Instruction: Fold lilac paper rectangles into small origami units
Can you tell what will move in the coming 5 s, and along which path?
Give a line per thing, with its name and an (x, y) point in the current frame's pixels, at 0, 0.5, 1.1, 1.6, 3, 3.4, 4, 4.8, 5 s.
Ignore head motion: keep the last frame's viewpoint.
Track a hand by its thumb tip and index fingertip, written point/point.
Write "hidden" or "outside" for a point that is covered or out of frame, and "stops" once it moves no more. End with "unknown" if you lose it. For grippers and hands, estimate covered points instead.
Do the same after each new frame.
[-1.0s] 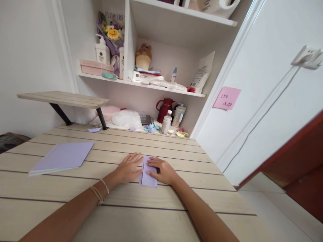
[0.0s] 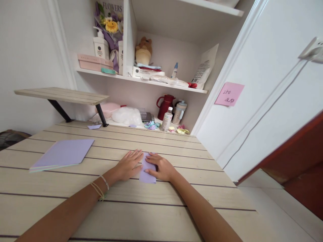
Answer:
right hand: (147, 174)/(145, 159) (147, 174)/(145, 160) (147, 175)/(145, 160) (147, 174)/(145, 160) (152, 170)/(148, 162) (152, 170)/(148, 163) (155, 182)/(149, 161) (160, 190)/(150, 160) (159, 187)/(150, 160)

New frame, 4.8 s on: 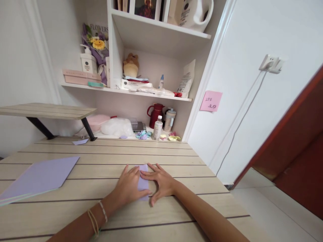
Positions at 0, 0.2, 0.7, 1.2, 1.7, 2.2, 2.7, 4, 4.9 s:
small lilac origami paper: (143, 182) (144, 182) (143, 181) (144, 182) (141, 179) (139, 183) (149, 160) (139, 179) (142, 174)
left hand: (150, 193)/(145, 173) (150, 192)/(146, 169) (149, 192)/(142, 166) (148, 193)/(143, 166) (146, 189)/(138, 161) (147, 198)/(142, 162) (137, 173)/(133, 156) (136, 173)/(137, 169) (137, 169)/(137, 165)
right hand: (152, 208)/(141, 174) (151, 205)/(141, 175) (158, 206)/(147, 188) (153, 173)/(149, 166) (139, 182)/(141, 168) (141, 182)/(147, 161) (155, 168)/(152, 166) (146, 175)/(146, 171) (150, 168)/(149, 168)

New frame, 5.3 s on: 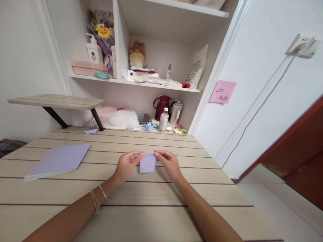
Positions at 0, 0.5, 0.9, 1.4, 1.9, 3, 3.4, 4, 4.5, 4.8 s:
small lilac origami paper: (148, 163) (148, 164) (147, 162) (147, 162) (146, 161) (145, 170) (150, 170) (151, 165) (145, 156) (144, 151)
left hand: (143, 157)/(143, 153) (143, 158)/(144, 154) (142, 157)/(142, 154) (142, 156)/(141, 154) (141, 156)/(140, 154) (144, 160)/(143, 165) (143, 167)/(146, 159) (142, 165)/(145, 160) (138, 156)/(138, 154) (140, 155)/(141, 153)
right hand: (157, 155)/(155, 154) (157, 156)/(156, 157) (157, 155)/(154, 156) (155, 155)/(153, 159) (153, 156)/(152, 163) (152, 160)/(149, 164) (154, 159)/(154, 166) (160, 153)/(154, 150) (149, 168)/(153, 147) (147, 167)/(147, 157)

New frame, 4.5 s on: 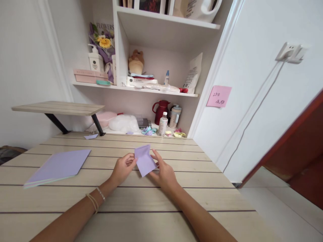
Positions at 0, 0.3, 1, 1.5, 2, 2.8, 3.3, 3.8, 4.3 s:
small lilac origami paper: (145, 161) (144, 155) (149, 158) (151, 162) (152, 162) (145, 161) (142, 159) (141, 157) (139, 155)
left hand: (138, 161)/(138, 159) (140, 160)/(141, 157) (147, 171)/(148, 164) (148, 169)/(148, 168) (147, 168)/(148, 168) (149, 169)/(149, 170) (148, 166)/(148, 166) (147, 165)/(147, 165) (143, 161)/(143, 164)
right hand: (150, 173)/(153, 151) (147, 172)/(147, 161) (153, 164)/(156, 164) (152, 164)/(154, 157) (153, 162)/(154, 159) (150, 166)/(153, 161) (149, 165)/(154, 157) (155, 161)/(159, 154) (161, 157)/(163, 154)

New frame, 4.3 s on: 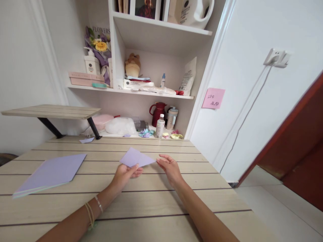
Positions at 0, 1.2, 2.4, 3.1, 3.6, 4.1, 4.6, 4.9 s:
small lilac origami paper: (136, 159) (144, 166) (148, 161) (146, 163) (146, 163) (145, 160) stops
left hand: (140, 165)/(140, 167) (137, 167)/(140, 160) (144, 171)/(139, 160) (145, 172)/(144, 176) (145, 171)/(142, 176) (144, 170)/(143, 174) stops
right hand: (158, 160)/(160, 156) (148, 174)/(144, 169) (153, 163)/(155, 166) (151, 165)/(155, 169) (151, 164)/(152, 162) (146, 170)/(149, 161) (152, 163)/(156, 156) (156, 161)/(157, 157)

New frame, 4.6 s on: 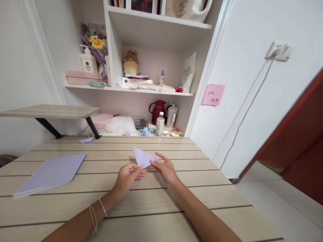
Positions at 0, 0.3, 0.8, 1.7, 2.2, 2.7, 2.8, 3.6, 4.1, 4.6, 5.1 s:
small lilac origami paper: (143, 158) (143, 158) (144, 158) (150, 163) (148, 160) (142, 167) (142, 167) (144, 167) (145, 167) (146, 172) (149, 178)
left hand: (144, 168)/(143, 172) (143, 167)/(142, 171) (143, 168)/(142, 173) (144, 169)/(144, 175) (142, 166)/(142, 163) (139, 165)/(142, 165) (139, 165)/(142, 164) (140, 167)/(141, 166) (140, 168)/(142, 169) (141, 165)/(146, 168) (143, 169)/(145, 171)
right hand: (152, 162)/(156, 154) (156, 159)/(157, 155) (158, 156)/(156, 154) (152, 163)/(153, 164) (152, 163)/(152, 163) (147, 168)/(145, 162) (148, 167)/(144, 163) (149, 167)/(145, 163) (150, 170)/(149, 155) (150, 172)/(145, 165) (154, 173)/(145, 169)

